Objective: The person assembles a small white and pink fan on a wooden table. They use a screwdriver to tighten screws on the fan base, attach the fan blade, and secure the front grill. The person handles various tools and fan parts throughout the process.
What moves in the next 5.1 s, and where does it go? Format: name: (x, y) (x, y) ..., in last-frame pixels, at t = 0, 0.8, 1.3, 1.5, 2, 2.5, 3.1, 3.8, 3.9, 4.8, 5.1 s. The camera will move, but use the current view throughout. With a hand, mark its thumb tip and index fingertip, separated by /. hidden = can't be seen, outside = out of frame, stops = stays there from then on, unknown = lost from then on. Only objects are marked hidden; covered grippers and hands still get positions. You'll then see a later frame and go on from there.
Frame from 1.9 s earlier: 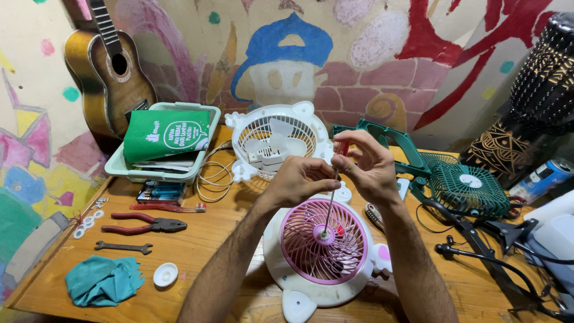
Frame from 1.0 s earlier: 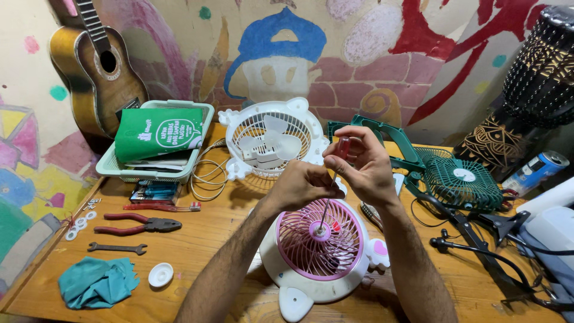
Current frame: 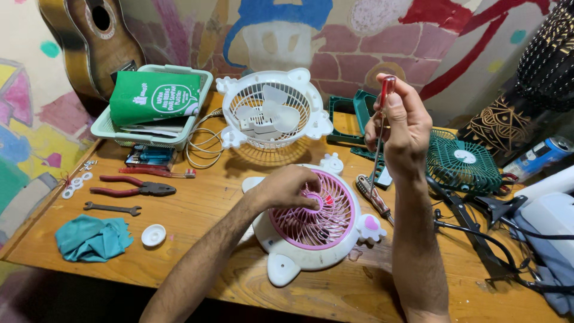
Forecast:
long red-handled screwdriver: (380, 135) (353, 175) (353, 198) (358, 197) (385, 189) (409, 192) (400, 203) (400, 201) (415, 206) stops
small white round plastic cap: (318, 203) (319, 203) (330, 198) (337, 195) (358, 187) (379, 195) (390, 198) (381, 195) (385, 194) stops
left hand: (317, 208)/(317, 191) (315, 205)/(315, 197) (325, 200)/(325, 192) (334, 198)/(333, 189) (349, 188)/(355, 185) (372, 195)/(376, 192) (381, 197)/(385, 197) (371, 193)/(376, 193) (373, 194)/(377, 192) (376, 201)/(378, 194) (378, 202)/(381, 195)
right hand: (395, 97)/(382, 81) (337, 181)/(340, 167) (341, 203)/(343, 193) (346, 202)/(346, 193) (371, 192)/(373, 184) (403, 194)/(404, 186) (398, 208)/(400, 195) (403, 195)/(405, 190) (397, 197)/(399, 191) (388, 203)/(388, 195) (389, 203)/(387, 195)

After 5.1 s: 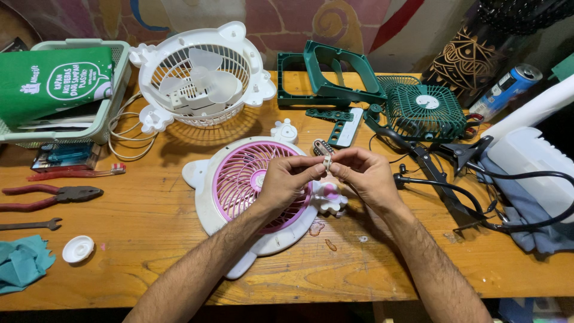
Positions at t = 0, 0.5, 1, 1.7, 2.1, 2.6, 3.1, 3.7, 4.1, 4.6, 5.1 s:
small white round plastic cap: (327, 162) (328, 163) (330, 163) (331, 165) (332, 163) (331, 162) (318, 162) (199, 207) (95, 246) (73, 243) (62, 257)
left hand: (322, 168)/(326, 160) (321, 168)/(329, 163) (320, 168)/(329, 161) (321, 167)/(327, 162) (321, 164)/(333, 160) (302, 160)/(312, 152) (286, 152)/(288, 145) (130, 184)/(131, 176) (4, 223)/outside outside/(6, 226) outside
right hand: (333, 168)/(332, 159) (338, 166)/(332, 157) (339, 165)/(333, 157) (341, 163)/(333, 157) (343, 161)/(336, 156) (342, 160)/(336, 156) (331, 161)/(326, 156) (212, 199)/(211, 196) (109, 235)/(112, 231) (89, 232)/(94, 230) outside

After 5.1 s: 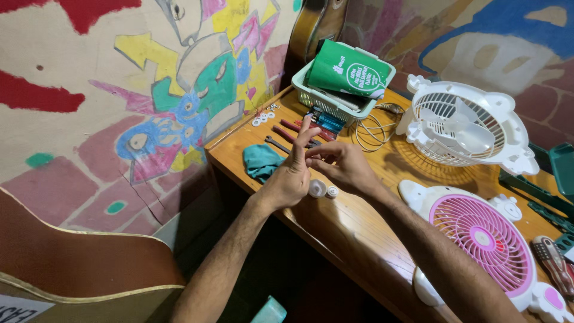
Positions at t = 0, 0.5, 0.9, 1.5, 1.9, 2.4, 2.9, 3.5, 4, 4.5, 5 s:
left hand: (305, 167)/(314, 128) (283, 163)/(303, 126) (271, 162)/(283, 123) (254, 163)/(248, 159) (257, 165)/(240, 150) (252, 162)/(240, 149) (250, 160)/(239, 149) (255, 153)/(242, 138) (339, 172)/(341, 160) (436, 229)/(441, 216) (484, 234)/(486, 227)
right hand: (310, 162)/(306, 154) (283, 158)/(283, 149) (274, 157)/(275, 151) (249, 138)/(255, 139) (244, 139)/(246, 139) (244, 141)/(244, 139) (253, 136)/(253, 134) (279, 141)/(276, 139) (370, 159)/(363, 154) (473, 198)/(467, 188) (500, 247)/(497, 237)

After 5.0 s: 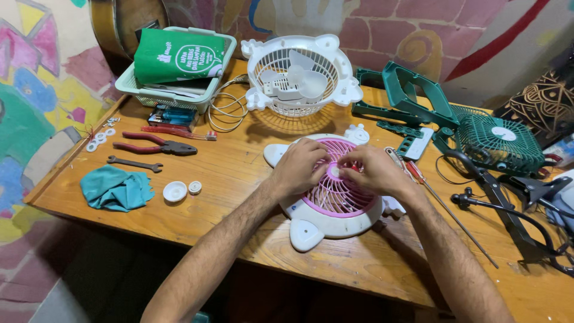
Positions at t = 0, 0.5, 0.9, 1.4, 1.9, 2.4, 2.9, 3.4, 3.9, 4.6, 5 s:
small white plastic ring: (336, 171) (335, 170) (334, 170) (352, 147) (351, 147) (360, 142) (306, 147) (243, 152) (182, 170) stops
left hand: (327, 167)/(327, 160) (329, 165)/(329, 159) (327, 164)/(327, 159) (331, 172)/(332, 164) (333, 177)/(334, 170) (336, 178)/(335, 167) (341, 169)/(339, 146) (246, 154)/(242, 145) (181, 173)/(180, 163) (258, 192)/(255, 171) (315, 213)/(317, 159)
right hand: (342, 172)/(339, 164) (337, 177)/(339, 165) (332, 177)/(340, 163) (362, 143)/(354, 145) (362, 146)/(351, 143) (368, 143)/(357, 137) (348, 150)/(337, 153) (310, 168)/(306, 168) (278, 175)/(275, 172) (312, 174)/(312, 151) (347, 202)/(351, 155)

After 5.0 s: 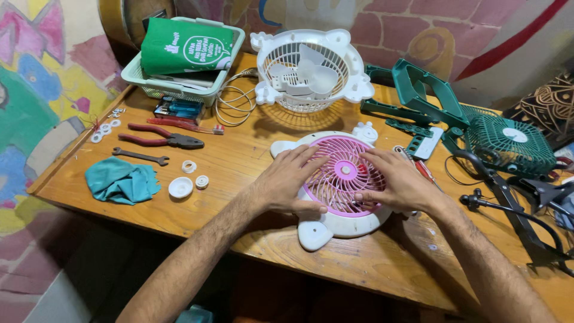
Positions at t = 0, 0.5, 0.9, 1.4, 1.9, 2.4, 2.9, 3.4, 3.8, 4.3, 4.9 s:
round pink fan grill: (345, 175) (348, 176) (350, 176) (356, 172) (364, 164) (369, 129) (327, 70) (218, 30) (201, 38) (196, 44) (192, 52)
left hand: (324, 212)/(328, 156) (327, 218)/(332, 160) (330, 222)/(338, 160) (330, 219)/(344, 155) (340, 210)/(353, 149) (341, 177)/(342, 118) (277, 94)/(251, 65) (191, 73)/(178, 72) (197, 72)/(180, 71) (202, 72)/(186, 71) (218, 78)/(203, 75)
right hand: (357, 201)/(362, 154) (365, 212)/(362, 160) (368, 213)/(365, 163) (375, 209)/(376, 163) (391, 178)/(399, 144) (423, 132)/(408, 125) (385, 76)/(373, 75) (264, 30)/(256, 35) (237, 34)/(232, 40) (219, 55)/(226, 49) (222, 55)/(231, 28)

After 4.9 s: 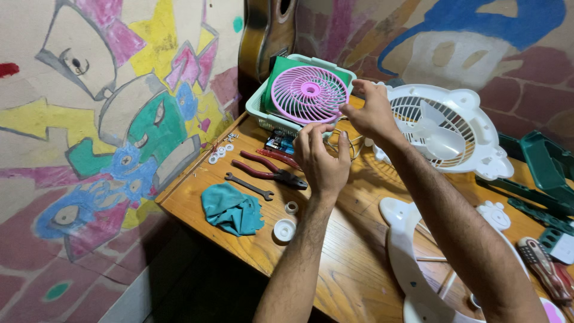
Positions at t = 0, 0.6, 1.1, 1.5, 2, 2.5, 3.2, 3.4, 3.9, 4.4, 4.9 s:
long red-handled screwdriver: (565, 278) (565, 278) (565, 278) (565, 278) outside outside outside (560, 205) (516, 199) stops
left hand: (345, 135)/(331, 130) (405, 180)/(397, 172) (446, 243)/(442, 233) (458, 266)/(458, 252) (469, 274)/(463, 258) (444, 266)/(462, 257) (447, 256)/(451, 247) (451, 248)/(455, 243) stops
right hand: (343, 108)/(357, 85) (422, 168)/(424, 151) (537, 243)/(545, 233) outside outside outside outside outside (570, 164)/(546, 157) (562, 168)/(538, 159) (560, 169)/(536, 162)

